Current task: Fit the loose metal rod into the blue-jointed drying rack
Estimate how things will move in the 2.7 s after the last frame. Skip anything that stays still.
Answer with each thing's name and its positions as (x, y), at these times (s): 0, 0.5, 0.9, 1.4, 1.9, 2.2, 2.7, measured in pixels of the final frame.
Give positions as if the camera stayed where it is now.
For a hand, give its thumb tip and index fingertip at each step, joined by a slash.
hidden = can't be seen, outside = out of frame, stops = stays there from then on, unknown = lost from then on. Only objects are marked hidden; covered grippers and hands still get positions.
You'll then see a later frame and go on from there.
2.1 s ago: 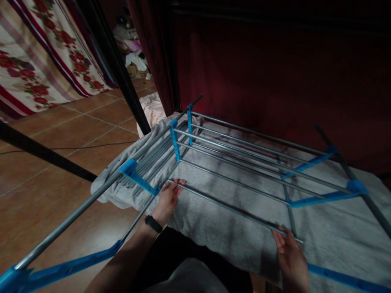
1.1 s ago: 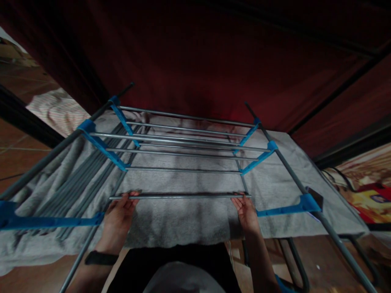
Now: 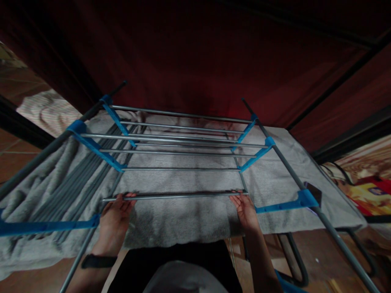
left hand: (124, 197)/(122, 198) (127, 200)/(122, 198) (129, 207)/(125, 197) unknown

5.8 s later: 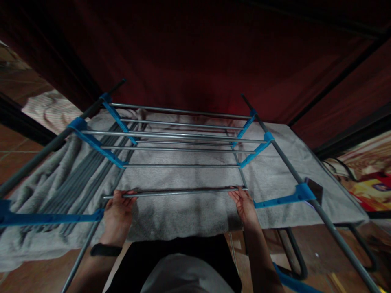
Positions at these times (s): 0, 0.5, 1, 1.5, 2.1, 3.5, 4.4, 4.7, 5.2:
left hand: (121, 191)/(123, 194) (114, 195)/(121, 194) (115, 197)/(121, 195) (116, 195)/(119, 195) (116, 194)/(121, 195) (113, 198)/(121, 195) unknown

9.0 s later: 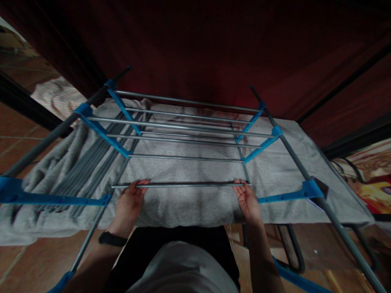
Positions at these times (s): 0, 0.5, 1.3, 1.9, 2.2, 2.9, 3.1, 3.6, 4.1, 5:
left hand: (138, 183)/(138, 184) (137, 185)/(138, 183) (138, 183)/(137, 184) (138, 184)/(138, 183) (138, 184)/(138, 183) (138, 183)/(139, 183) (138, 184)/(139, 182) (138, 185)/(139, 181) (144, 186)/(143, 181) (148, 184)/(144, 183)

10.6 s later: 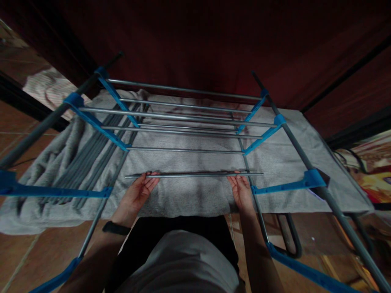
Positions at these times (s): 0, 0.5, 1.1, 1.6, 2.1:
loose silver metal rod: (196, 175) (193, 175) (192, 175) (190, 175) (186, 175)

